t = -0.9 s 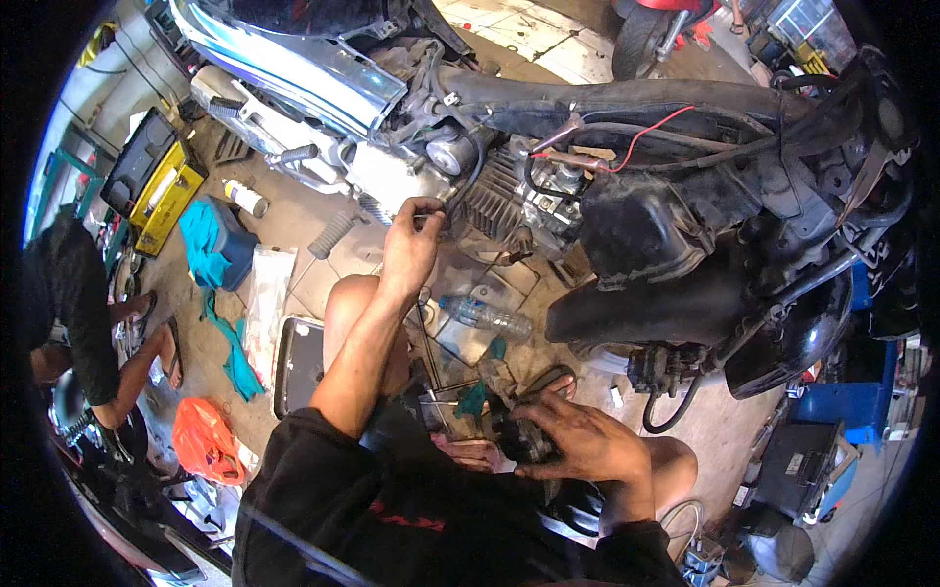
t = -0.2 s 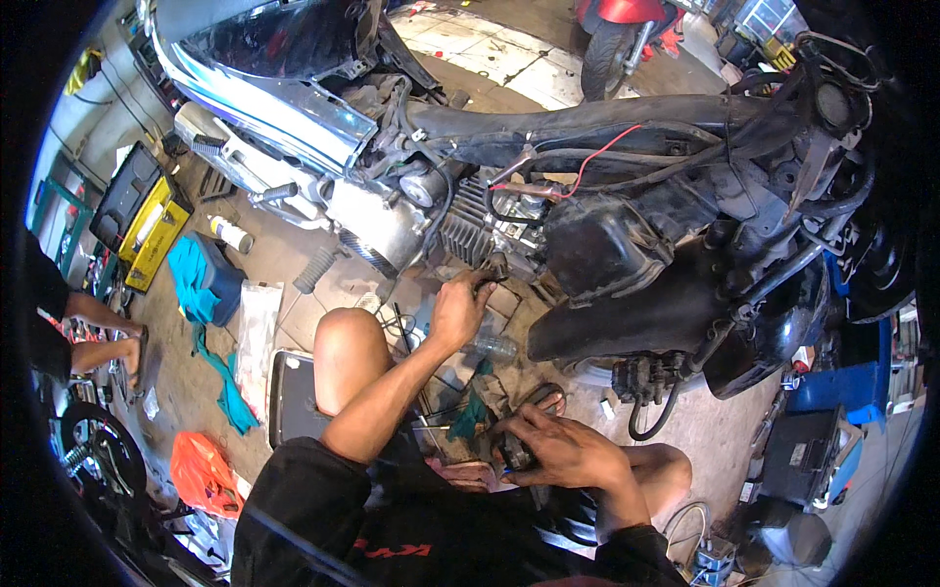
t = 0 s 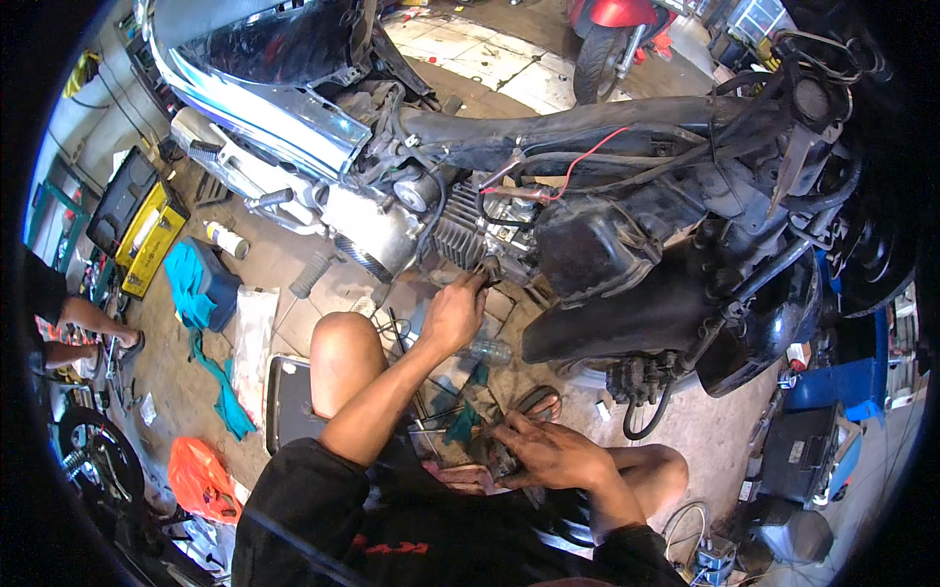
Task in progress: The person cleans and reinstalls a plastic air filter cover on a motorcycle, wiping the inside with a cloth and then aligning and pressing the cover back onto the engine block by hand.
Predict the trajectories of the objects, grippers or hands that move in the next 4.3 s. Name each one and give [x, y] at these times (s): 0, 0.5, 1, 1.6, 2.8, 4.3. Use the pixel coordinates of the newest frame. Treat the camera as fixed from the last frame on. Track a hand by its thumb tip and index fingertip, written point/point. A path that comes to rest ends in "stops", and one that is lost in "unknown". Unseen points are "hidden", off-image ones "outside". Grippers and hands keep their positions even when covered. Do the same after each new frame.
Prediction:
red and black test leads with probes: [510, 186] [510, 186] [543, 204] [510, 182] [524, 198] [522, 214]
left hand: [486, 292]/[482, 279] [459, 216]/[465, 201] [550, 196]/[530, 177] [522, 187]/[506, 160] [535, 210]/[540, 190] [539, 243]/[540, 194]

